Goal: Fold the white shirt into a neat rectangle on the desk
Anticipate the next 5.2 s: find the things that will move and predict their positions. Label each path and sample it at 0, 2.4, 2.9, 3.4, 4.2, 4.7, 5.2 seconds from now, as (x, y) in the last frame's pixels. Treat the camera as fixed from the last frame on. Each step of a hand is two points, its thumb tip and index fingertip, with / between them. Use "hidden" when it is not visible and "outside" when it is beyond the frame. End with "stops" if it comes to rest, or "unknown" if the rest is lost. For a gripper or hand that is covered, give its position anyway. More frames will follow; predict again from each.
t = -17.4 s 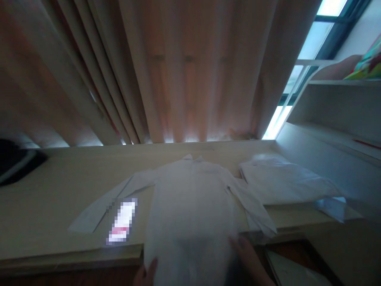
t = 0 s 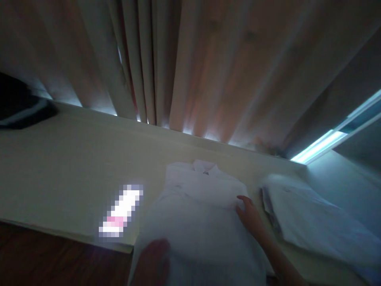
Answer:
white long-sleeved shirt: (199, 226) hidden hidden (203, 244) (196, 229) (202, 218) (199, 219)

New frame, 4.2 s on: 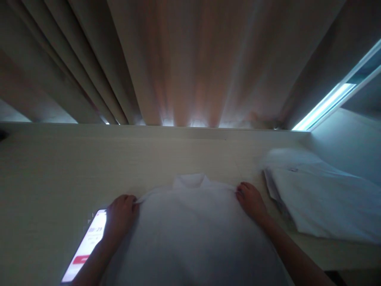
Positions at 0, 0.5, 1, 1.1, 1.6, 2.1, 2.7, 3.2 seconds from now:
white long-sleeved shirt: (192, 238) (191, 233) (193, 227) (192, 225) (191, 225) (194, 232) (196, 231) (209, 267)
left hand: (135, 200)/(135, 198) (119, 184)/(118, 185) (150, 188)/(146, 177) (157, 208)/(155, 193) (148, 245)/(148, 225) outside/(137, 256) outside/(134, 255) outside/(97, 264)
right hand: (240, 190)/(238, 188) (261, 171)/(258, 170) (235, 176)/(237, 165) (229, 197)/(231, 184) (240, 230)/(239, 213) (267, 267)/(254, 242) (273, 267)/(257, 247) (339, 279)/(318, 245)

